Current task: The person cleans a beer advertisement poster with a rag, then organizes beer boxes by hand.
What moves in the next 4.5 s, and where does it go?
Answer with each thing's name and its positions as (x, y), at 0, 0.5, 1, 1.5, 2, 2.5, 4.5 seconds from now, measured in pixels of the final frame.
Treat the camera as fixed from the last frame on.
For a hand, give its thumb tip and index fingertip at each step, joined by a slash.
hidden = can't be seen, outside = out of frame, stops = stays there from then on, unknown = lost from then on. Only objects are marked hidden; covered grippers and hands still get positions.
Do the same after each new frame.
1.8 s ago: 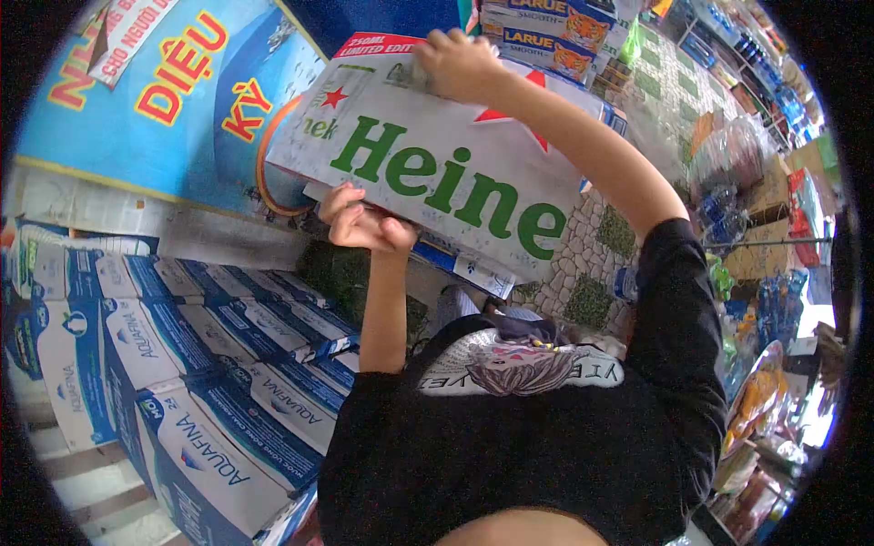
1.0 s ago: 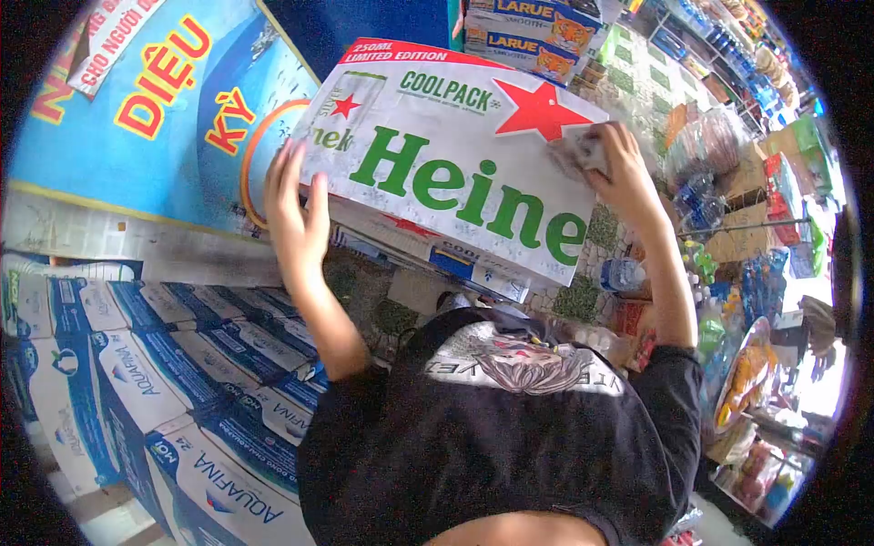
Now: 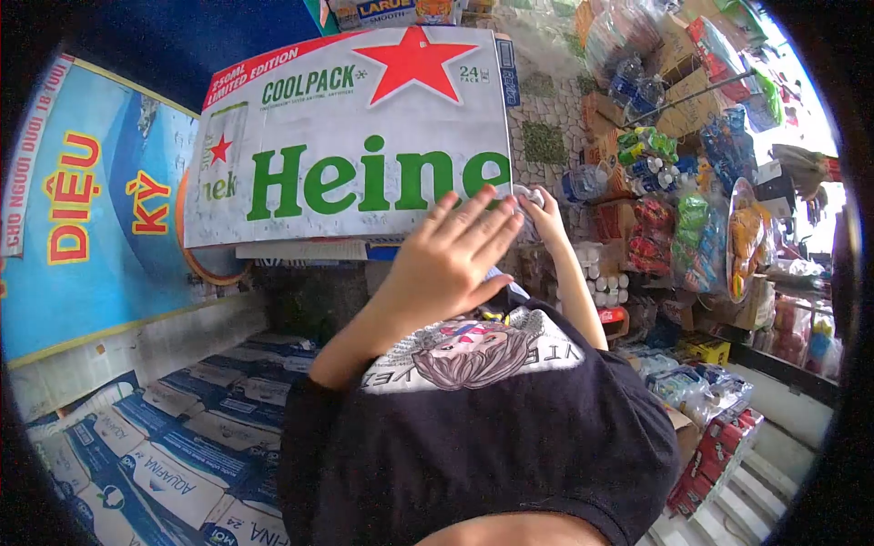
white Heineken beer carton: (358, 139) (353, 127) (370, 143) (378, 147) (371, 145) (357, 137) hidden
grey cleaning rag: (527, 205) (483, 145) (494, 189) (468, 34) (481, 49) (447, 11) hidden
left hand: (501, 275)/(517, 218) (512, 247)/(520, 212) (485, 255)/(424, 255) (440, 267)/(398, 261) (423, 243)/(390, 238) (487, 228)/(407, 243) unknown
right hand: (520, 198)/(524, 195) (496, 151)/(498, 112) (486, 201)/(492, 180) (483, 41)/(485, 20) (490, 45)/(470, 28) (452, 11)/(423, 16) unknown

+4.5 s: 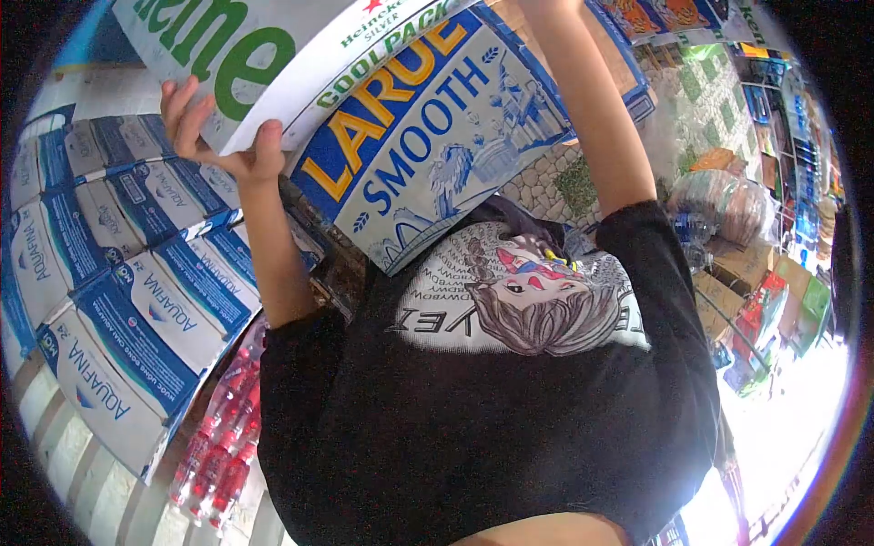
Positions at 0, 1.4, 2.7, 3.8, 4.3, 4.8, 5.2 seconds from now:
white Heineken beer carton: hidden outside (344, 62) (310, 93) (311, 95) (293, 98) (281, 101)
red utility knife: hidden (581, 35) (507, 223) (506, 233) (508, 233) (507, 233) (491, 227)

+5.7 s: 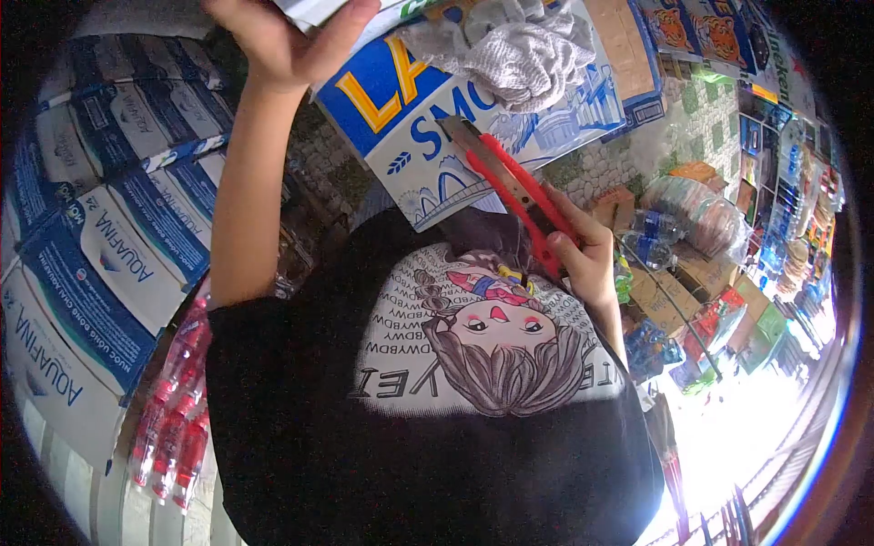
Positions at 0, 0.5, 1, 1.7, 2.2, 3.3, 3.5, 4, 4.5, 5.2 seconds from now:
white Heineken beer carton: (335, 10) outside outside outside outside outside outside outside outside outside
red utility knife: (508, 184) (658, 176) (664, 110) (653, 64) (647, 66) (662, 97) (649, 88) (611, 51) stops
left hand: (357, 7)/outside (339, 66)/(231, 43) (299, 90)/(287, 96) (603, 81)/(584, 80) (641, 65)/(629, 66) (650, 52)/(631, 25) (658, 100)/(651, 88) (781, 240)/(735, 52) unknown
right hand: (548, 240)/(548, 188) (661, 220)/(647, 196) (676, 134)/(663, 129) (665, 77)/(653, 78) (659, 78)/(646, 79) (669, 106)/(659, 106) (655, 97)/(646, 98) (598, 36)/(599, 39) unknown

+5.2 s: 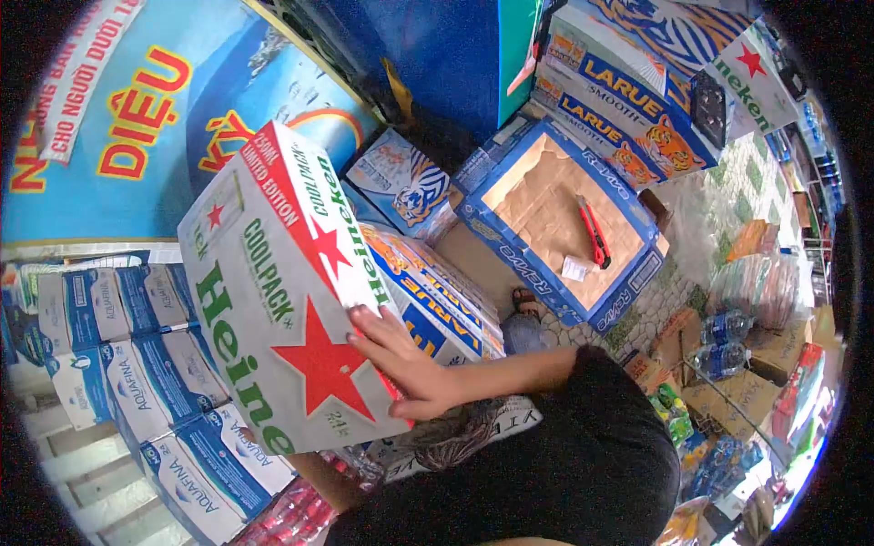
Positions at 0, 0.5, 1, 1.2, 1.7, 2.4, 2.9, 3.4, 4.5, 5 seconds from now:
white Heineken beer carton: (294, 293) (264, 254) (254, 253) (262, 245) (288, 245) (295, 248) hidden hidden hidden hidden
grey cleaning rag: (416, 400) (416, 400) (416, 400) (416, 400) (416, 400) (416, 400) (416, 400) (416, 400) (397, 437) (365, 432)
red utility knife: (593, 232) (593, 232) (593, 232) (593, 232) (593, 232) (593, 232) (593, 215) (594, 217) (589, 219) (367, 416)
left hand: (268, 384)/(276, 357) (200, 361)/(196, 340) (192, 291)/(205, 273) (206, 283)/(221, 266) (243, 273)/(260, 262) (252, 297)/(266, 285) (304, 380)/(280, 360) (411, 402)/(373, 391) (411, 444)/(384, 439) (374, 433)/(357, 429)
right hand: (383, 415)/(350, 338) (257, 364)/(246, 310) (236, 171)/(254, 164) (249, 169)/(268, 169) (288, 171)/(291, 194) (377, 183)/(377, 183) (583, 242)/(602, 229) (589, 236)/(600, 233) (578, 217)/(584, 218) (418, 367)/(392, 352)

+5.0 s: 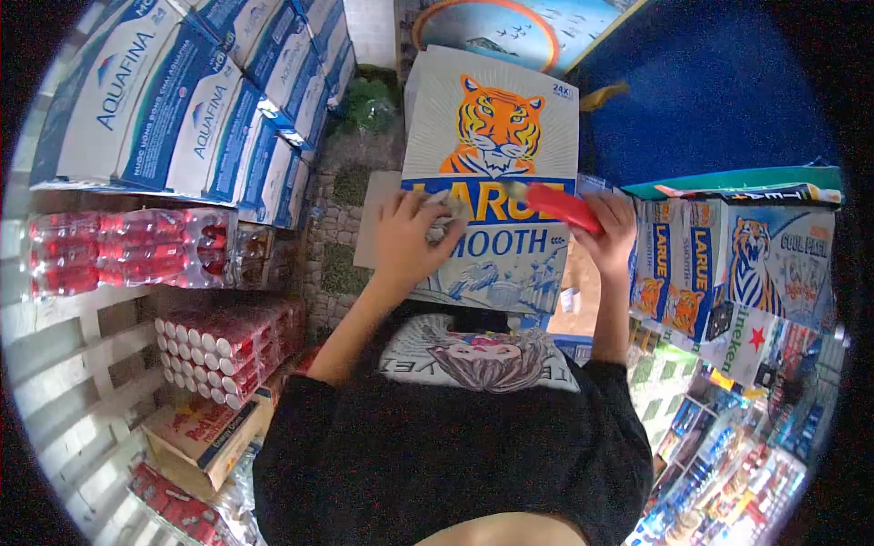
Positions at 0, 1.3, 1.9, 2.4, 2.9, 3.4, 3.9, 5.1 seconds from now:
red utility knife: (553, 205) (508, 152) (524, 124) (514, 153) (516, 151) (496, 143) (520, 144) (591, 73)
right hand: (574, 223)/(587, 196) (533, 173)/(537, 141) (540, 156)/(549, 132) (532, 169)/(543, 142) (534, 168)/(547, 139) (515, 162)/(527, 134) (531, 164)/(547, 137) (601, 90)/(605, 104)

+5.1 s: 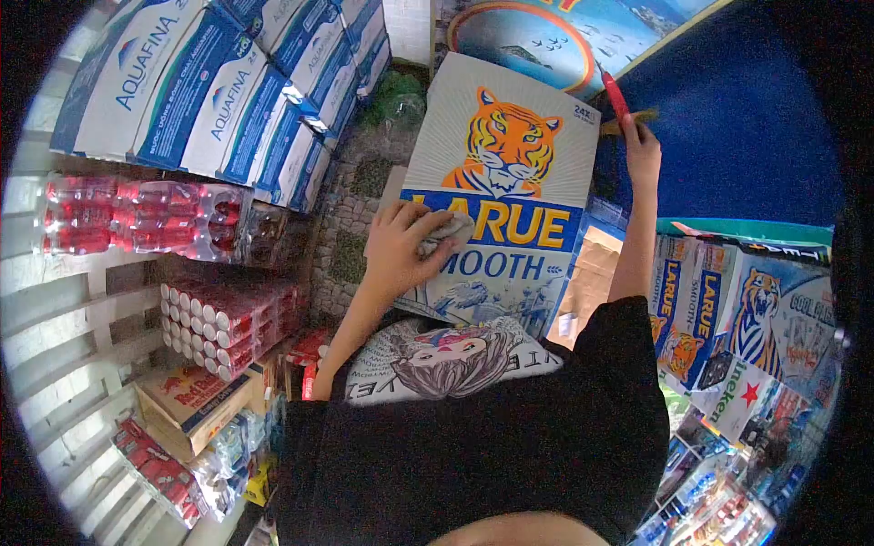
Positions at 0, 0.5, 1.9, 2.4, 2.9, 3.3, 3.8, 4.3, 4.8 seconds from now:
grey cleaning rag: (444, 232) (448, 233) (536, 312) (519, 229) (471, 86) (487, 311) (483, 287) (319, 319) (225, 361)
red utility knife: (615, 98) (589, 274) (584, 286) (585, 285) (584, 286) (592, 294) hidden hidden hidden
left hand: (447, 243)/(445, 217) (448, 241)/(449, 217) (519, 324)/(558, 292) (509, 258)/(532, 218) (489, 97)/(500, 61) (492, 329)/(496, 284) (496, 317)/(490, 273) (333, 343)/(315, 310) (225, 369)/(232, 348)
right hand: (624, 117)/(628, 132) (595, 266)/(581, 269) (569, 284)/(564, 290) (571, 285)/(566, 289) (570, 285)/(566, 290) (499, 169)/(497, 172) (431, 187)/(431, 182) (369, 237)/(370, 227) (235, 373)/(216, 356)

